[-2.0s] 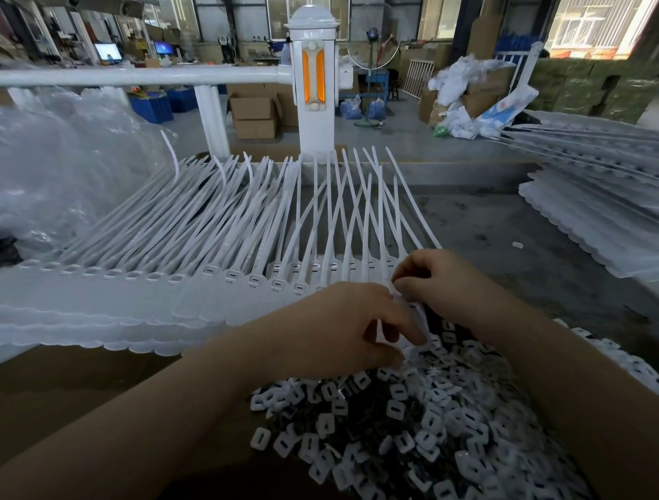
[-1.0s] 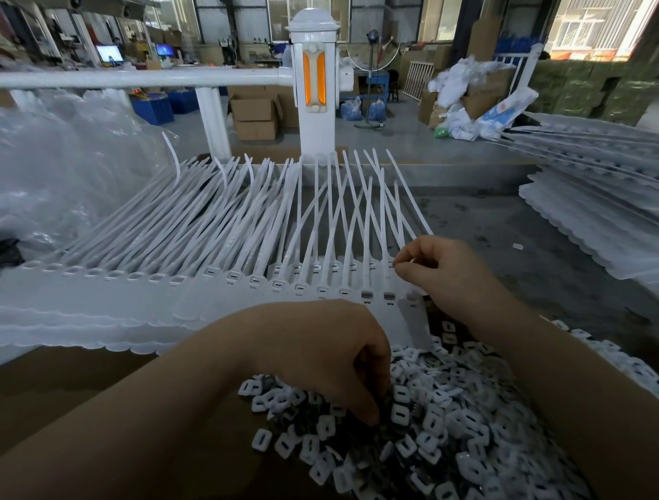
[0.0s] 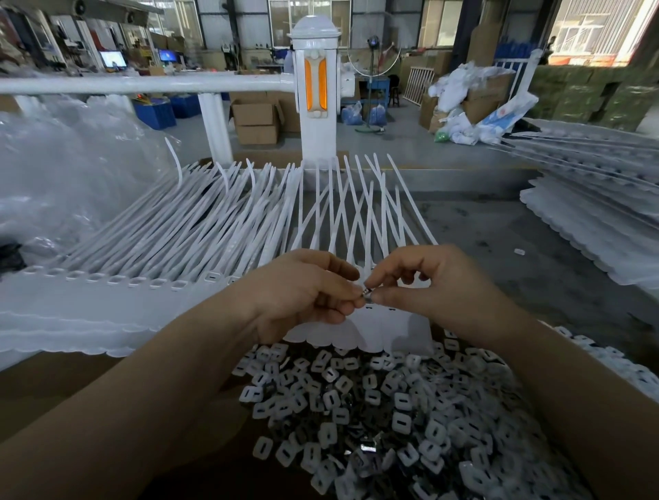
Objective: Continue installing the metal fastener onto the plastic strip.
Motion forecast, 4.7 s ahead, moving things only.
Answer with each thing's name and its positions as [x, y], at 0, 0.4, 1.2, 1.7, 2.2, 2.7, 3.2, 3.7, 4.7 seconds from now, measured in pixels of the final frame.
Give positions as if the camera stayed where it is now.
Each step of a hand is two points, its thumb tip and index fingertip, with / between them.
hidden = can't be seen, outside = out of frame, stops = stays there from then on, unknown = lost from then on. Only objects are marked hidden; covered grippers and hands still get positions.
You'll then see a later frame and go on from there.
small metal fastener: [367, 294] [372, 284] [410, 294] [409, 296] [410, 298] [410, 298] [411, 297] [411, 297] hidden
left hand: [359, 294]/[361, 279] [361, 288]/[364, 277] [384, 336]/[394, 296] [384, 338]/[394, 297] [383, 338]/[393, 300] [385, 341]/[394, 300] [385, 340]/[393, 299] [384, 342]/[394, 303] [382, 298]/[387, 298]
right hand: [369, 296]/[367, 286] [373, 284]/[371, 286] [405, 283]/[410, 290] [406, 287]/[409, 291] [410, 287]/[408, 291] [408, 288]/[406, 289] [427, 287]/[405, 293] [423, 283]/[406, 288] [393, 283]/[381, 283]

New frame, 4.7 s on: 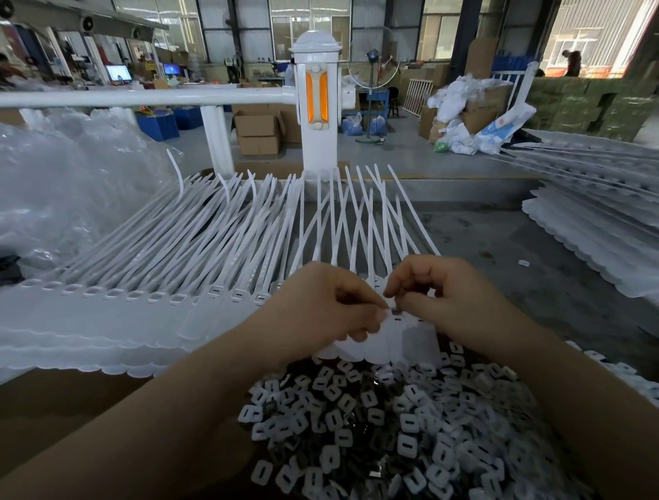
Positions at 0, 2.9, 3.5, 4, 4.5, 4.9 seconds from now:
white plastic strip of seal ties: [332, 258] [322, 304] [322, 302] [323, 292] [332, 273] [332, 273]
left hand: [386, 313]/[390, 313] [377, 364]/[376, 328] [418, 425]/[409, 400] [373, 418]/[374, 396] [399, 414]/[396, 400] [388, 328]/[386, 327]
right hand: [397, 296]/[384, 296] [374, 310]/[372, 309] [395, 296]/[376, 305] [377, 313]/[373, 317] [393, 295]/[377, 296] [398, 282]/[384, 282]

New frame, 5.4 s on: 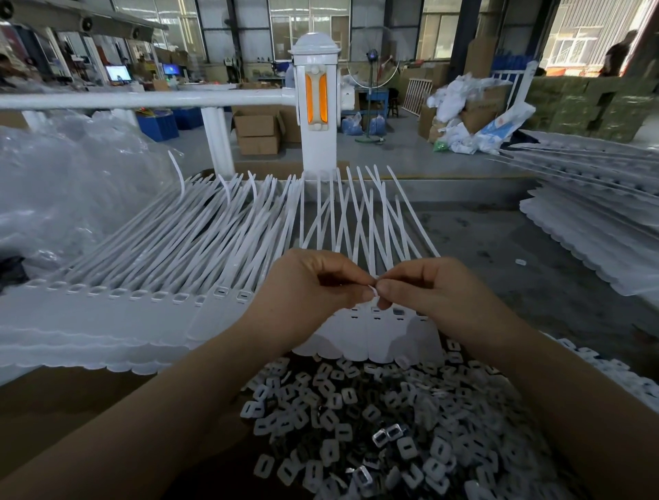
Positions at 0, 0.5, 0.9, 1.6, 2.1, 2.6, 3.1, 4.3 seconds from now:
white plastic strip of seal ties: [335, 244] [335, 244] [335, 244] [335, 244] [328, 277] [331, 256] stops
small metal fastener: [374, 291] [398, 290] [398, 312] [397, 313] hidden hidden hidden hidden
left hand: [370, 294]/[379, 286] [379, 327]/[393, 316] [389, 339]/[401, 329] [388, 341]/[402, 326] [382, 350]/[395, 340] [385, 409]/[390, 396] [365, 313]/[371, 306] [371, 308]/[374, 309]
right hand: [374, 283]/[368, 290] [393, 283]/[394, 289] [391, 304]/[399, 306] [401, 307]/[392, 313] [394, 306]/[393, 314] [401, 300]/[395, 308] [401, 282]/[385, 284] [384, 298]/[377, 301]

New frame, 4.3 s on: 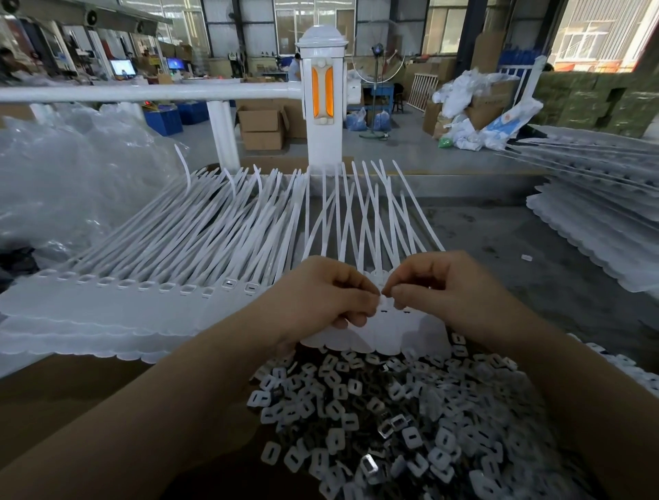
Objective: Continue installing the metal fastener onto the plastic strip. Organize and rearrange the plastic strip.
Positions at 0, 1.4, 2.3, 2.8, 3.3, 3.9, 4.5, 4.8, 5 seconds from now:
white plastic strip of seal ties: [338, 250] [341, 271] [338, 271] [338, 272] [329, 295] [336, 290] [361, 256] [383, 234] [388, 223]
small metal fastener: [382, 298] [428, 300] [426, 304] [429, 302] hidden hidden hidden hidden hidden
left hand: [377, 301]/[380, 302] [398, 336]/[414, 301] [396, 337]/[412, 303] [392, 333]/[412, 306] [281, 261]/[251, 221] [249, 276]/[235, 259] [266, 256]/[253, 258] [286, 231]/[283, 228] [281, 225]/[281, 220]
right hand: [390, 291]/[383, 294] [426, 295]/[433, 304] [416, 304]/[429, 312] [429, 292]/[443, 313] [405, 298]/[448, 315] [425, 290]/[427, 287] [446, 246]/[441, 241] [473, 225]/[472, 216] [488, 214]/[487, 203]

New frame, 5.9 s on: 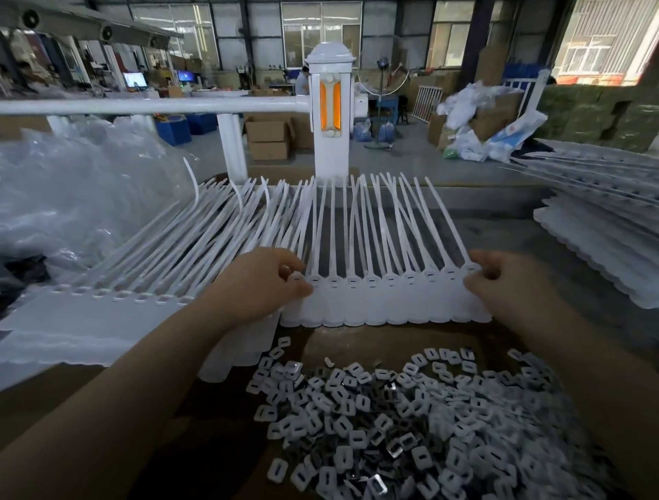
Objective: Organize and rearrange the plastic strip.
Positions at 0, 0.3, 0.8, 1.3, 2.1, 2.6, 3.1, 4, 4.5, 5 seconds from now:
white plastic strip of seal ties: hidden hidden [126, 293] [114, 289] [132, 277] [194, 195] [281, 239] [371, 272] [384, 277] [403, 249]
left hand: [315, 284]/[307, 264] [321, 325]/[320, 274] [274, 299]/[233, 284] [240, 260]/[217, 274] [252, 203]/[236, 238] [286, 128]/[268, 158] [392, 213]/[352, 233] [317, 270]/[329, 256] [313, 295]/[330, 274] [330, 316]/[347, 256]
right hand: [470, 272]/[469, 244] [432, 290]/[425, 255] [405, 319]/[378, 300] [405, 320]/[379, 301] [405, 318]/[380, 301] [392, 306]/[372, 294] [386, 280]/[414, 263] [461, 261]/[468, 291] [490, 279]/[496, 300] [498, 242]/[481, 252]

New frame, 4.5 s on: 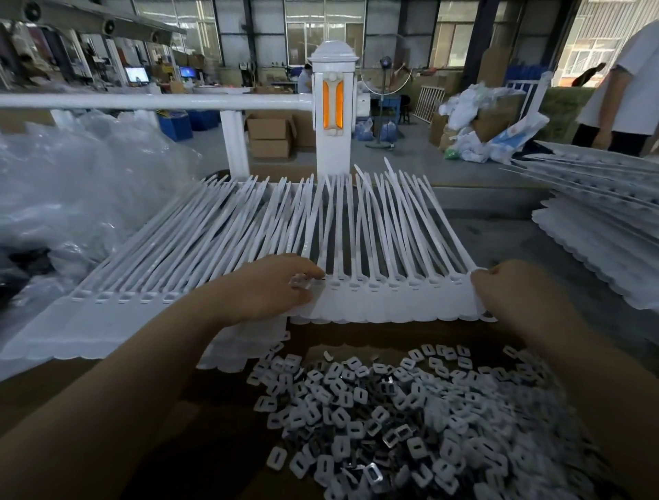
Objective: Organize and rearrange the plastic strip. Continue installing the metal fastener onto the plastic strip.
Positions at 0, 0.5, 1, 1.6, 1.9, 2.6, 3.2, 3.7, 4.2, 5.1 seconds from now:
white plastic strip of seal ties: [383, 276] [402, 249] [412, 254] [389, 276] [397, 267] [398, 282] [384, 294] [384, 287] [390, 272] [382, 307]
left hand: [313, 293]/[330, 272] [329, 314]/[347, 255] [335, 290]/[364, 259] [321, 314]/[345, 277] [323, 308]/[347, 263] [335, 339]/[364, 289] [319, 338]/[349, 288] [338, 349]/[360, 280] [331, 332]/[365, 256] [306, 298]/[319, 282]
right hand: [487, 279]/[492, 300] [495, 244]/[478, 254] [516, 252]/[511, 274] [474, 264]/[475, 294] [490, 251]/[481, 270] [497, 270]/[518, 305] [382, 331]/[367, 307] [393, 334]/[380, 272] [401, 329]/[383, 265] [401, 340]/[380, 301]

